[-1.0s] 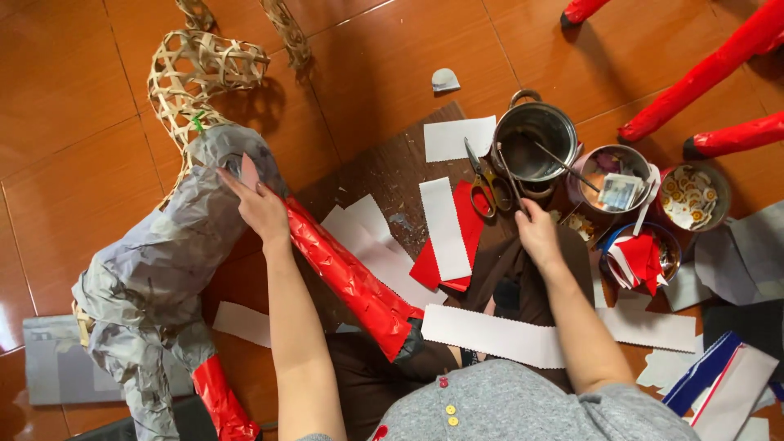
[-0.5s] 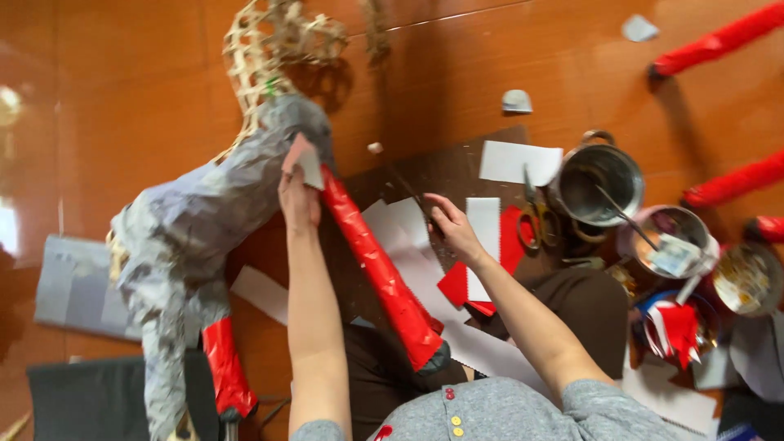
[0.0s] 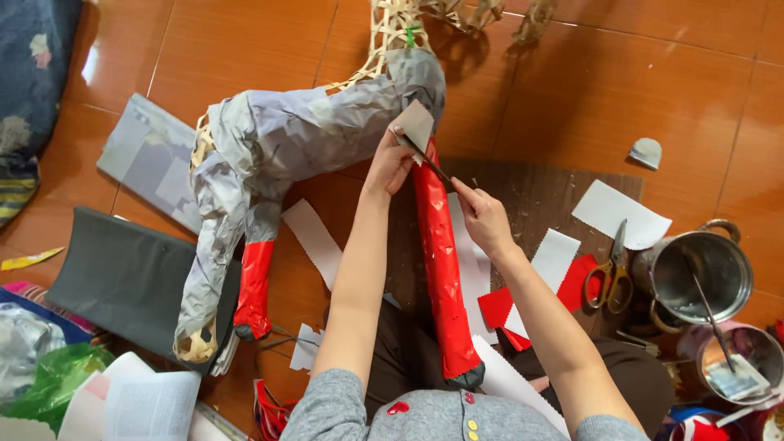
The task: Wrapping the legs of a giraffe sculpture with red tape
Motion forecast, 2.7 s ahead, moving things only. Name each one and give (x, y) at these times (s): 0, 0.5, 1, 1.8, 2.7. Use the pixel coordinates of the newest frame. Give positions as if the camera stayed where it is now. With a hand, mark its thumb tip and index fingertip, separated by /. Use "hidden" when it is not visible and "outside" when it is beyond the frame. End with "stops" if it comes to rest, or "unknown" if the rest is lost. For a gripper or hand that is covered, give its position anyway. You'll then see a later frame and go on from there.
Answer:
small red paper piece with pale backing: (413, 127) (412, 128) (426, 115) (442, 129) (416, 142)
thin dark glue applicator stick: (431, 164) (446, 170) (607, 200) (683, 316) (683, 316)
left hand: (419, 152)/(409, 115) (413, 155)/(404, 119) (434, 133)/(431, 108) (389, 122)/(411, 108) (431, 157)/(395, 132)
right hand: (462, 195)/(453, 179) (475, 191)/(467, 175) (604, 239)/(604, 220) (440, 141)/(439, 146) (407, 126)/(413, 135)

